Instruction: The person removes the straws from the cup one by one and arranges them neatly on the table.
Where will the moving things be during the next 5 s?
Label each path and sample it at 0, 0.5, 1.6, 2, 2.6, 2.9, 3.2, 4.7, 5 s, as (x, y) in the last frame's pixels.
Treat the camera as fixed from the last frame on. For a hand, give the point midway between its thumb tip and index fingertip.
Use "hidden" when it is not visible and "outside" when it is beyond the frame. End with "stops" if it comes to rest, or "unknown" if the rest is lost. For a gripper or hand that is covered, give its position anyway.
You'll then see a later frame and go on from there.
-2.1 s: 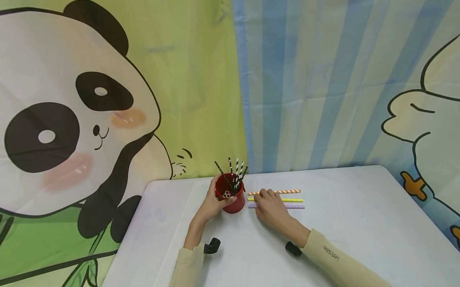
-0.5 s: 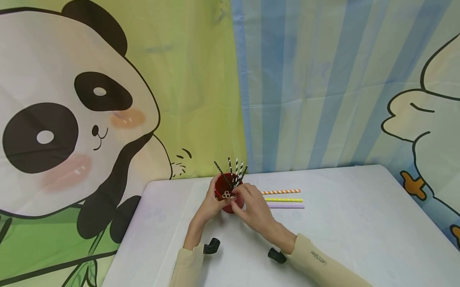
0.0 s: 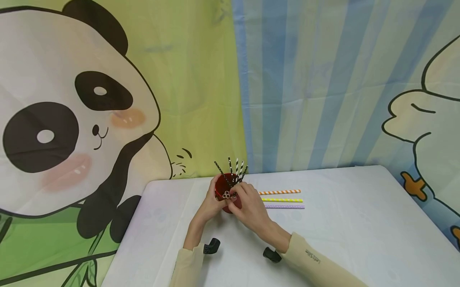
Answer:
red and white striped straw: (227, 192) (227, 192) (230, 192) (232, 190) (234, 189) (236, 188) (237, 188) (266, 195) (268, 196)
right hand: (227, 199) (227, 198) (229, 197) (230, 194) (233, 192) (235, 190) (236, 190) (257, 192) (256, 197)

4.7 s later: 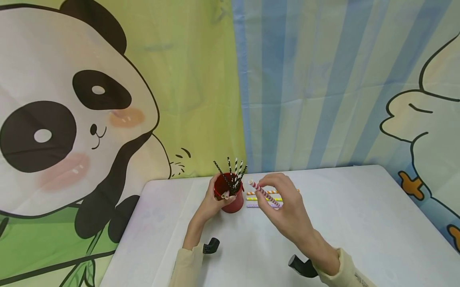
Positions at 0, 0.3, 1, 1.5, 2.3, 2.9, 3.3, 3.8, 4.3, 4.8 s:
red and white striped straw: (265, 195) (267, 195) (274, 207) (276, 214) stops
right hand: (257, 191) (256, 196) (257, 207) (260, 212) (261, 215) (260, 214) (260, 215) (260, 215) (256, 212) (245, 204)

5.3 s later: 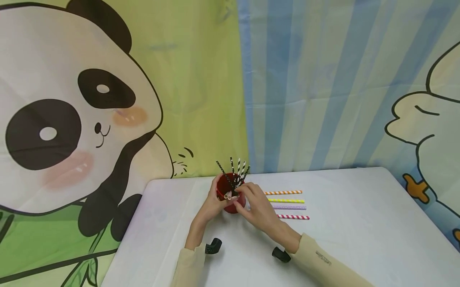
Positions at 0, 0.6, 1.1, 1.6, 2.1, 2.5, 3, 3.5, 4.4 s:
pink and white striped straw: (229, 195) (229, 196) (229, 196) (229, 196) (231, 194) (232, 193) (236, 192) (237, 191) (244, 187)
right hand: (233, 198) (229, 199) (229, 199) (229, 198) (230, 198) (231, 197) (234, 195) (235, 195) (246, 190)

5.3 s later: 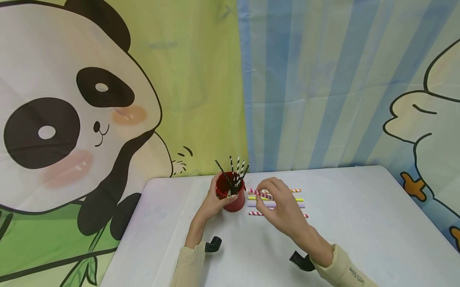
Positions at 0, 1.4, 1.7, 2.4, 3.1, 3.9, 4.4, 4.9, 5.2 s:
pink and white striped straw: (268, 196) (278, 220) stops
right hand: (256, 197) (260, 218) (261, 219) (260, 220) (260, 222) (250, 214) (238, 201) (229, 196) (228, 196)

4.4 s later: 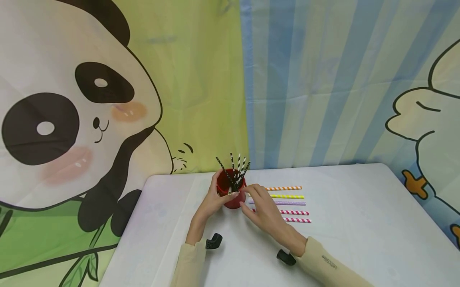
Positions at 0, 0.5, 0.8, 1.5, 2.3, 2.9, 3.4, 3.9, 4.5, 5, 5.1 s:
thick black and white striped straw: (230, 191) (230, 191) (230, 191) (231, 191) (234, 193) (238, 193) (241, 194) (244, 195) (256, 199) (267, 213) (269, 215)
right hand: (239, 198) (230, 193) (229, 193) (230, 194) (233, 197) (239, 199) (244, 200) (250, 201) (253, 203) (250, 214) (251, 215)

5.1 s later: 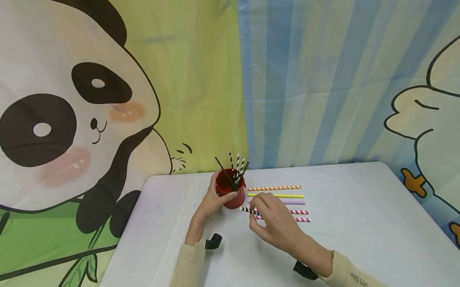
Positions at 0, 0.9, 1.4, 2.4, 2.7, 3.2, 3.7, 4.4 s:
thick black and white striped straw: (268, 214) (278, 225) (279, 227) (281, 230) stops
right hand: (250, 215) (257, 221) (261, 225) (261, 225) (261, 225) (260, 225) (254, 223) (241, 197)

